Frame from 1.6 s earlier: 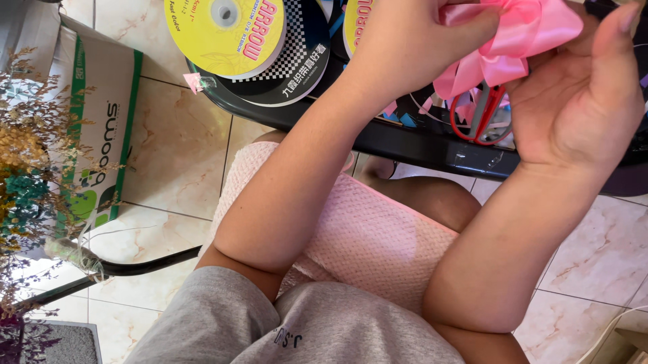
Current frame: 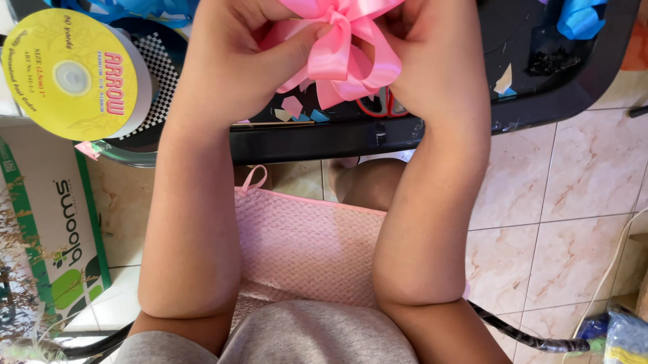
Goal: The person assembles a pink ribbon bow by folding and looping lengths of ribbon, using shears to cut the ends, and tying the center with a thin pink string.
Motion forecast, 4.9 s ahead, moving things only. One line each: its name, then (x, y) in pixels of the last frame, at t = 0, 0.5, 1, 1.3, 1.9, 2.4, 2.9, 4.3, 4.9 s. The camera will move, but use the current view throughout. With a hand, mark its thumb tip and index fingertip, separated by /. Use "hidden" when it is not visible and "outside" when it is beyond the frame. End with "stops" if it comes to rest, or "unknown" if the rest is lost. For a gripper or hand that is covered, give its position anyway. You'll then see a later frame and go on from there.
pink ribbon bow: (337, 35) (279, 13) (269, 4) outside (300, 0) (303, 4) outside outside outside
thin pink string: hidden (348, 3) outside (382, 11) (338, 2) outside hidden (306, 20) outside
left hand: (316, 27)/(348, 23) outside outside outside outside outside outside/(295, 7) (325, 13)/(283, 41) outside/(263, 32)
right hand: (380, 5)/outside (369, 11)/(359, 29) outside outside (348, 4)/outside outside outside (312, 16)/outside outside

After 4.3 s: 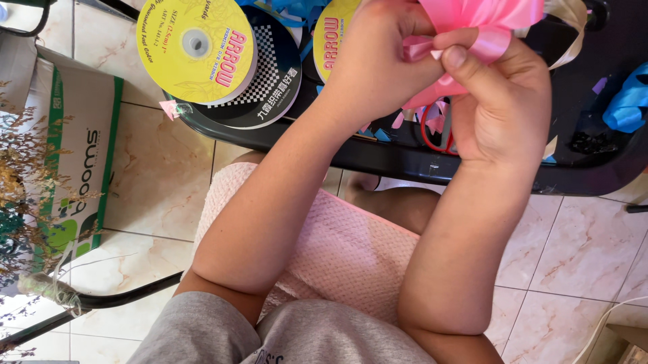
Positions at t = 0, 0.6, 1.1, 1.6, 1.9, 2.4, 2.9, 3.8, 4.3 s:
pink ribbon bow: (471, 28) (464, 22) (455, 39) (452, 44) (457, 37) (460, 31) (451, 62) (482, 62) (401, 22)
thin pink string: (435, 53) (441, 37) (455, 34) (429, 41) (432, 49) (435, 59) (437, 68) (456, 60) (467, 70)
left hand: (451, 51)/(407, 64) (442, 30)/(394, 52) (441, 42)/(418, 65) (438, 64)/(420, 68) (424, 63)/(411, 69) (420, 89)/(423, 89) (415, 76)/(392, 58) (465, 64)/(469, 81) (387, 1)/(353, 15)
right hand: (443, 51)/(446, 38) (453, 33)/(510, 18) (467, 24)/(470, 34) (444, 33)/(453, 42) (437, 46)/(438, 48) (469, 58)/outside (514, 14)/outside (468, 39)/(484, 16) (493, 39)/(496, 38)

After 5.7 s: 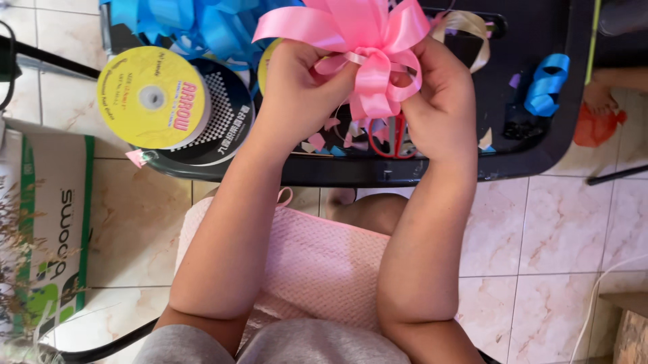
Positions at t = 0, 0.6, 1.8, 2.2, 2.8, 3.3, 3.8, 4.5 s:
pink ribbon bow: (364, 51) (397, 75) (368, 71) (364, 65) (383, 68) (380, 66) (375, 72) (362, 64)
thin pink string: (354, 59) (381, 74) (405, 156) (382, 160) (355, 73) (341, 168) (398, 153) (387, 136)
left hand: (349, 68)/(311, 88) (394, 79)/(384, 103) (361, 80)/(326, 106) (358, 69)/(318, 96) (361, 78)/(368, 91) (356, 74)/(367, 62) (358, 86)/(364, 77) (349, 67)/(345, 73)
right hand: (391, 64)/(383, 52) (422, 77)/(419, 80) (390, 83)/(400, 81) (373, 83)/(383, 68) (375, 55)/(367, 33) (404, 51)/(389, 27) (458, 41)/(463, 72) (379, 55)/(376, 68)

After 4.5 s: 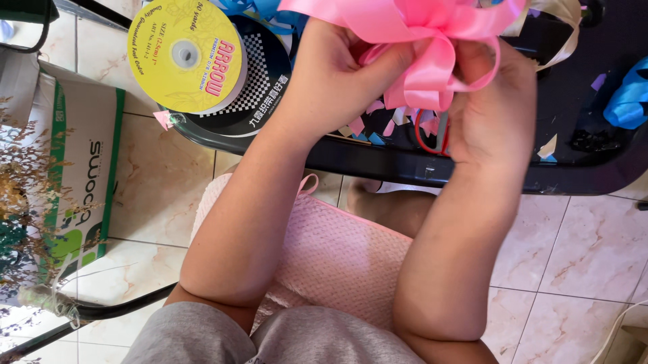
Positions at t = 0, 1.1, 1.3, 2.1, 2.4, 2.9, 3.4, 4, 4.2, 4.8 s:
pink ribbon bow: (430, 40) (430, 53) (428, 50) (424, 60) (425, 59) (422, 59) (433, 78) (419, 69) stops
thin pink string: (443, 131) (497, 32) (488, 32) hidden hidden (485, 14) (529, 44) (480, 15) (480, 15) (437, 124)
left hand: (415, 41)/(409, 49) (421, 64)/(420, 50) (414, 66)/(417, 47) (412, 71)/(398, 62) (416, 73)/(409, 63) (412, 71)/(415, 48) (415, 91)/(398, 100) (409, 79)/(417, 50) (409, 78)/(416, 50) (401, 73)/(408, 51)
right hand: (456, 30)/(443, 47) (445, 70)/(476, 35) (433, 63)/(460, 52) (454, 69)/(479, 38) (479, 82)/(481, 41) (466, 30)/(493, 31) (541, 22)/(514, 75) (512, 23)/(512, 7) (467, 45)/(522, 22) (420, 69)/(439, 65)

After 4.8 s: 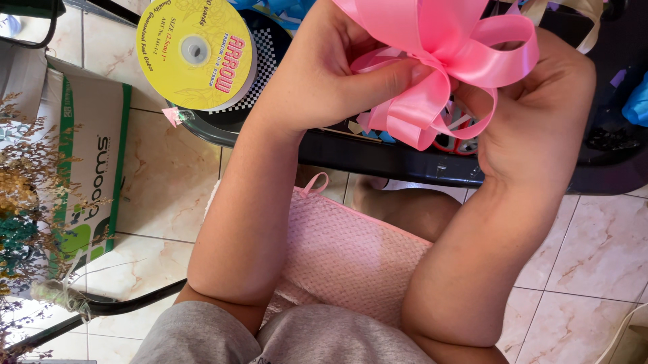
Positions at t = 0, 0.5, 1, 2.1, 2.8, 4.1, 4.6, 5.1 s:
pink ribbon bow: (440, 61) (442, 62) (451, 71) (471, 98) (523, 134) (520, 163) (504, 126) (509, 123)
thin pink string: (458, 121) (445, 126) hidden (605, 125) (542, 184) (561, 194) (519, 197) (489, 198)
left hand: (423, 68)/(432, 46) (426, 72)/(431, 50) (440, 82)/(440, 69) (459, 96)/(466, 90) (514, 164)/(526, 146) (533, 136)/(532, 140) (517, 98)/(531, 84) (508, 103)/(526, 86)
right hand: (441, 64)/(462, 61) (489, 86)/(498, 50) (509, 39)/(501, 1) outside/(560, 101) unknown

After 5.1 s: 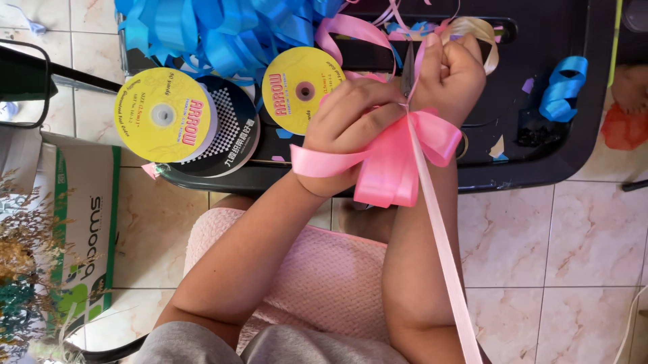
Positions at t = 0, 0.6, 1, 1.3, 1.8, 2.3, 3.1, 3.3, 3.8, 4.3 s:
pink ribbon bow: (397, 142) (415, 159) (427, 139) (426, 143) (448, 139) (363, 102) (348, 105) (338, 110) (330, 110) (318, 120)
thin pink string: (430, 202) (447, 202) (451, 206) (449, 211) (443, 225) (298, 70) (420, 86) (313, 82) (293, 88) (287, 82)
left hand: (389, 127)/(403, 112) (407, 147)/(422, 131) (402, 134)/(419, 120) (409, 134)/(418, 122) (411, 178)/(423, 182) (310, 44)/(317, 72) (313, 63)/(313, 73) (330, 57)/(324, 79) (327, 59)/(307, 79) (326, 79)/(323, 75)
right hand: (437, 35)/(440, 85) (429, 45)/(442, 84) (418, 45)/(432, 84) (418, 48)/(429, 83) (442, 41)/(449, 78) (536, 37)/(495, 87) (502, 31)/(490, 66) (446, 51)/(443, 47) (345, 83)/(348, 76) (322, 81)/(318, 81)

